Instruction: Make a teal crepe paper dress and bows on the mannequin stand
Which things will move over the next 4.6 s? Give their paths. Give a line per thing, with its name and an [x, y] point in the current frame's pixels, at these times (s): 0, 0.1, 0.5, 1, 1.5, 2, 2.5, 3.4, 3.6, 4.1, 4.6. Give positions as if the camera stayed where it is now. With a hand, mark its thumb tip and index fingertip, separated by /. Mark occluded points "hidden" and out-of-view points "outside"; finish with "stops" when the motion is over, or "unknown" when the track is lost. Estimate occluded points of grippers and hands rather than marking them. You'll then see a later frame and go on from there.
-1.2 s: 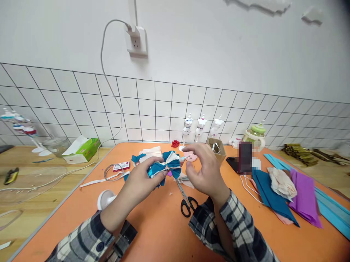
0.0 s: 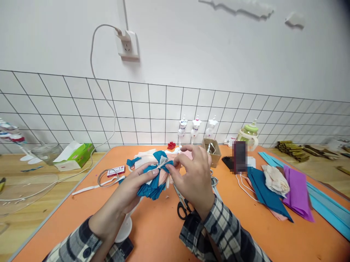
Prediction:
mannequin stand with teal crepe paper dress and bows: [155, 178] [155, 178] [156, 181] [155, 182] [156, 183] [141, 164] [161, 148] [187, 148] [187, 148] stops
left hand: [160, 170]/[162, 166] [160, 170]/[163, 167] [162, 172]/[165, 168] [162, 172]/[164, 171] [166, 176]/[167, 172] [140, 156]/[140, 154] unknown
right hand: [170, 163]/[176, 166] [173, 162]/[176, 164] [167, 171]/[162, 166] [169, 172]/[166, 169] [172, 171]/[167, 169] [148, 208]/[145, 203] [160, 174]/[156, 176] [186, 163]/[184, 163] [186, 163]/[184, 163] [195, 160]/[194, 159] [191, 158]/[191, 158]

